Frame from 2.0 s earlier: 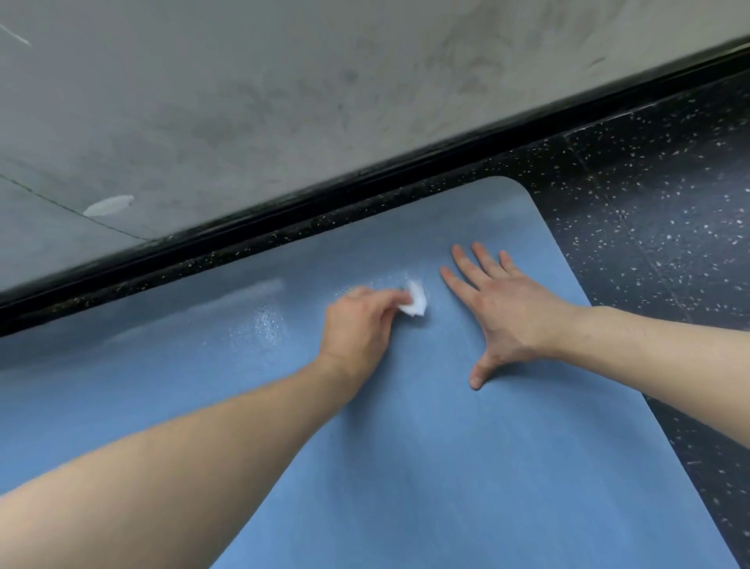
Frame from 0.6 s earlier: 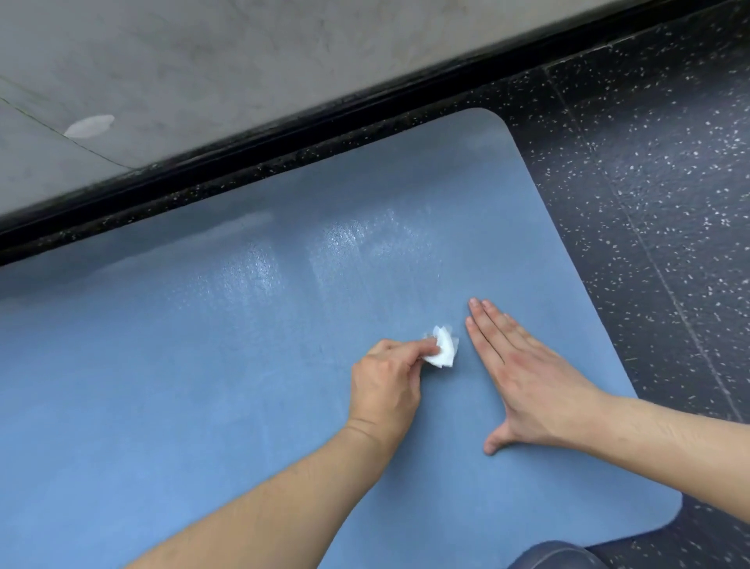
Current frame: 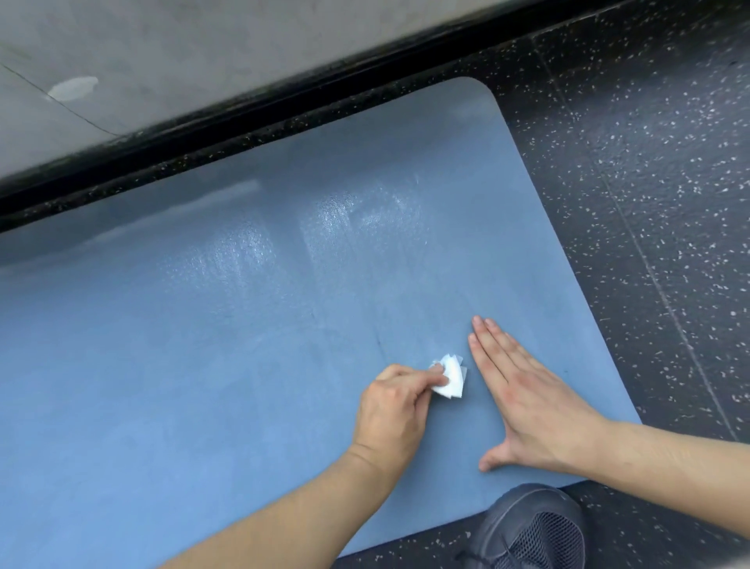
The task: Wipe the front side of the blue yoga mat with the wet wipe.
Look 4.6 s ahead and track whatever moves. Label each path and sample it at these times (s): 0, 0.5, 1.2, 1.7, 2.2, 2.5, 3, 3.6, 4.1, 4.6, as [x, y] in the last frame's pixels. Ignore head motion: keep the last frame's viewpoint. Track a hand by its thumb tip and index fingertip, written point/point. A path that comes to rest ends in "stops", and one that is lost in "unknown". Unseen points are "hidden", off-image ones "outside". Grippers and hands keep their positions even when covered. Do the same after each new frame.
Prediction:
blue yoga mat with grey back: [281, 334] [291, 336] [292, 335] [292, 320] [309, 294] [303, 299] [366, 287] [349, 296] [305, 312] [286, 322]
white wet wipe: [449, 377] [451, 402] [479, 477] [443, 361] [388, 223] [386, 221] [365, 103] [385, 129] [438, 260] [435, 257]
left hand: [428, 382]/[443, 376] [429, 420]/[445, 407] [463, 476]/[474, 479] [419, 372]/[434, 362] [374, 231]/[381, 223] [379, 230]/[381, 224] [348, 110]/[360, 101] [374, 137]/[381, 133] [416, 267]/[434, 262] [414, 268]/[427, 259]
right hand: [475, 475]/[475, 332] [487, 501]/[474, 367] [523, 476]/[466, 375] [498, 403]/[432, 290] [497, 396]/[428, 286] [492, 397]/[423, 291] [435, 222]/[430, 115] [436, 249]/[440, 141] [436, 278]/[445, 173] [455, 370]/[458, 241]

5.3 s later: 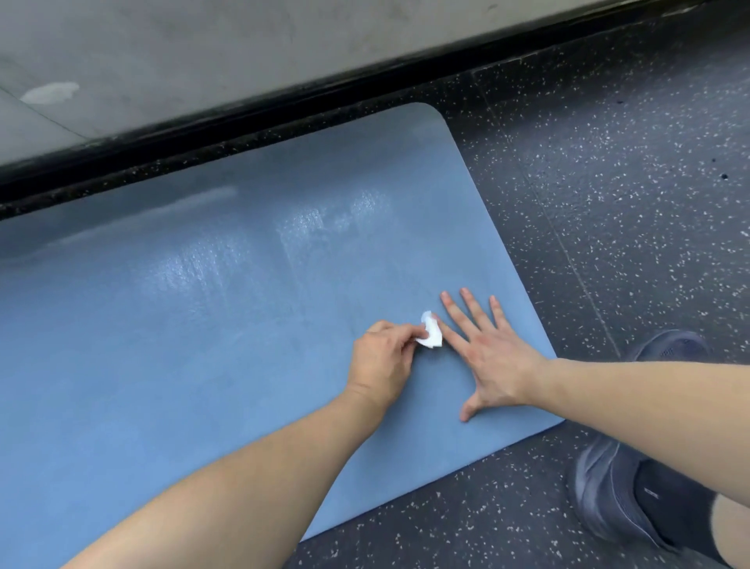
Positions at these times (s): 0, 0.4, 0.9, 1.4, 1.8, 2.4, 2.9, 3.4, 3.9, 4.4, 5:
blue yoga mat with grey back: [240, 328] [280, 315] [283, 319] [336, 288] [347, 279] [337, 292] [316, 294] [304, 303] [296, 321] [305, 294] [358, 259]
white wet wipe: [430, 332] [448, 379] [475, 455] [341, 126] [383, 133] [404, 187] [442, 268] [484, 392] [506, 438] [444, 283] [399, 116]
left hand: [412, 342]/[424, 333] [429, 386]/[440, 377] [454, 461]/[469, 450] [338, 120]/[338, 129] [365, 140]/[375, 136] [390, 194]/[397, 187] [430, 273]/[434, 270] [465, 399]/[478, 394] [484, 446]/[500, 434] [442, 290]/[443, 288] [385, 129]/[393, 123]
right hand: [458, 420]/[437, 308] [490, 446]/[447, 345] [482, 440]/[449, 390] [416, 236]/[410, 139] [409, 238]/[405, 147] [485, 322]/[467, 223] [487, 358]/[471, 264] [476, 400]/[472, 307] [501, 435]/[491, 335] [495, 294]/[472, 244] [424, 227]/[430, 131]

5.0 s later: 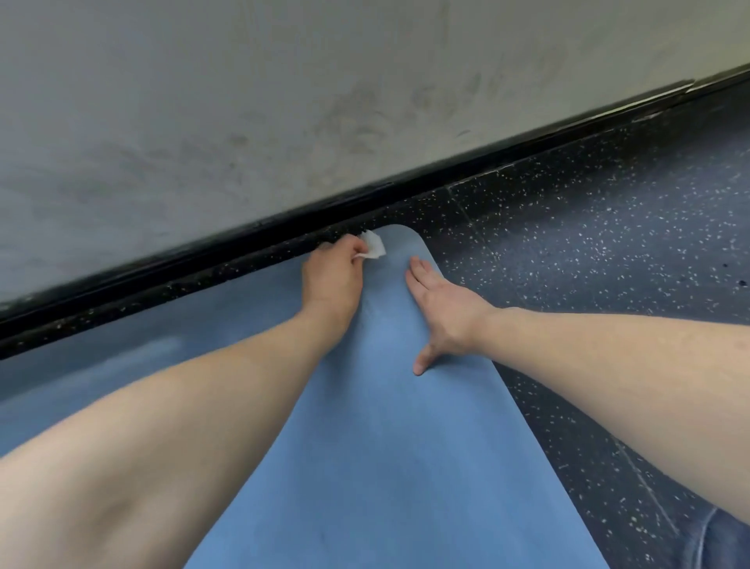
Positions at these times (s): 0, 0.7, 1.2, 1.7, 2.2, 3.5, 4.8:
blue yoga mat with grey back: [328, 422] [294, 472] [255, 491] [299, 458] [300, 475] [316, 412] [310, 449]
white wet wipe: [370, 245] [417, 313] [471, 430] [542, 563] outside [454, 316] outside
left hand: [355, 260]/[365, 253] [399, 325]/[409, 317] [452, 444]/[461, 434] outside/[529, 568] outside [432, 326]/[454, 321] outside
right hand: [409, 375]/[407, 259] [480, 502]/[451, 351] [498, 515]/[466, 378] outside/[509, 458] outside/[543, 512] [467, 328]/[472, 323] [533, 421]/[527, 419]

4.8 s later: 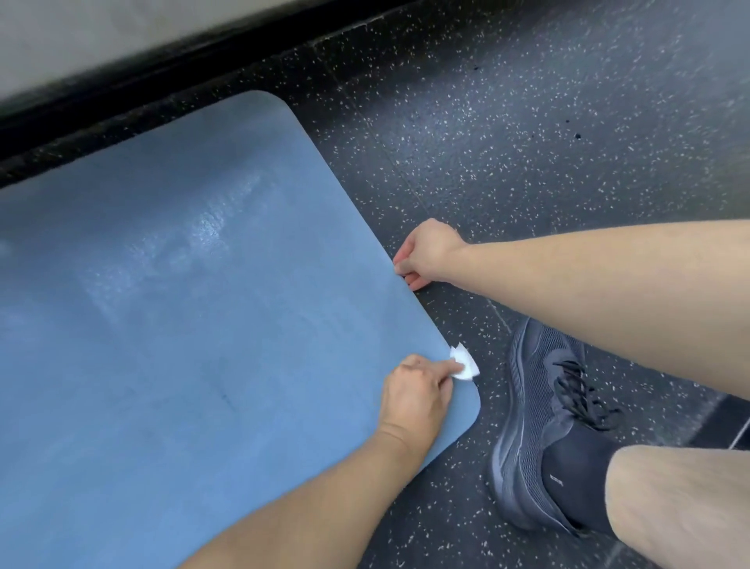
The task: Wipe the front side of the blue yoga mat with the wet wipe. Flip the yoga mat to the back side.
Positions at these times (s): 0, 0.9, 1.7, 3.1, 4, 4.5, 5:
blue yoga mat with grey back: [205, 334] [46, 402] stops
white wet wipe: [463, 363] [268, 290] hidden hidden outside hidden hidden
left hand: [445, 376]/[462, 368] [277, 293]/[283, 280] unknown
right hand: [406, 271]/[401, 270] [283, 200]/[290, 210] unknown

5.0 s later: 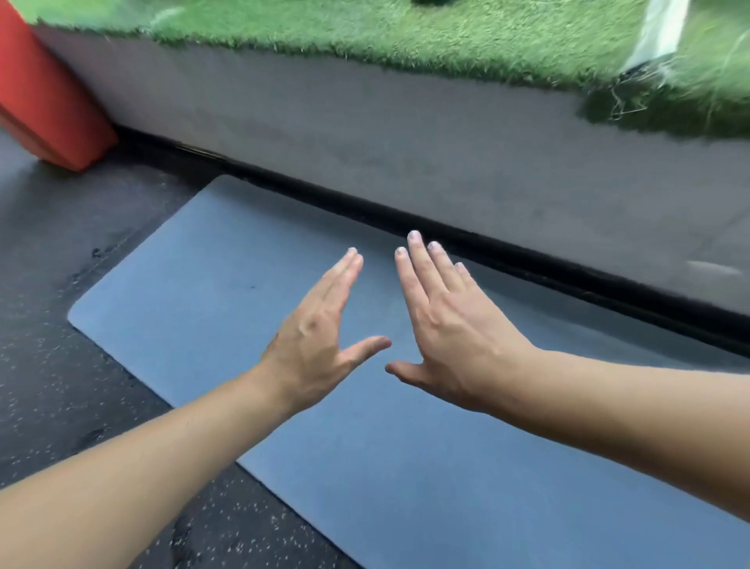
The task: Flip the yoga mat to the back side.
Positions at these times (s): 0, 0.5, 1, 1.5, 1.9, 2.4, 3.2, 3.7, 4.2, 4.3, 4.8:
blue yoga mat with grey back: [434, 405] [434, 405] [409, 405] [444, 419] [458, 439] [442, 425] [497, 386] [484, 327] [489, 335] [495, 350] [451, 433]
left hand: [390, 335]/[358, 254] [398, 351]/[388, 274] outside/[432, 478] outside/[426, 503] outside/[431, 504] [369, 521]/[386, 524] [583, 289]/[612, 269] [439, 542]/[454, 444] [454, 413]/[493, 361] [461, 407]/[499, 362] [418, 469]/[452, 426]
right hand: [380, 363]/[407, 246] [434, 363]/[466, 271] outside/[471, 494] outside/[448, 518] outside/[448, 540] outside/[462, 565] [509, 528]/[643, 361] [529, 399]/[588, 332] [560, 489]/[542, 387] [554, 491]/[543, 386] [529, 550]/[544, 467]

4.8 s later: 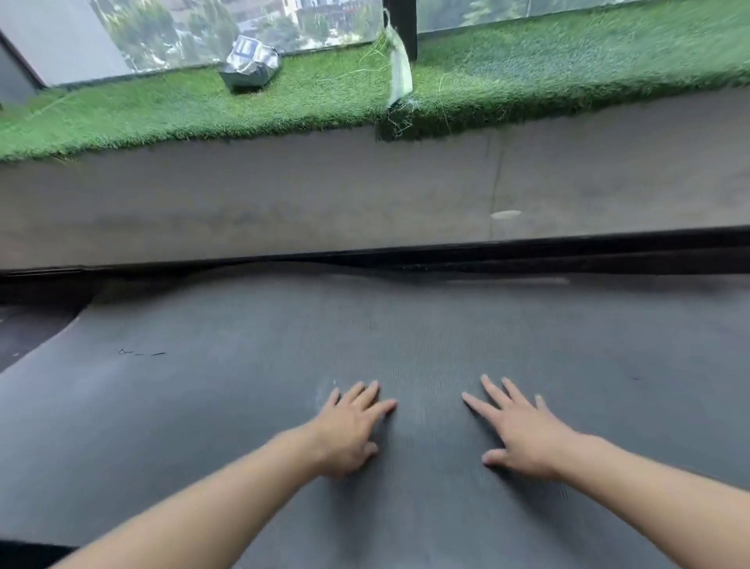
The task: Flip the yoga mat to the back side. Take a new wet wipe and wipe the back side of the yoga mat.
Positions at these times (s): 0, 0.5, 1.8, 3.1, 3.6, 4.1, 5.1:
blue yoga mat with grey back: [398, 417] [384, 439] [347, 432] [348, 352] stops
left hand: [375, 442]/[389, 394] [412, 521]/[390, 457] [293, 473]/[283, 432] [342, 163]/[327, 99] outside unknown
right hand: [481, 454]/[465, 387] [473, 483]/[469, 428] [507, 454]/[524, 432] [333, 184]/[336, 105] outside unknown

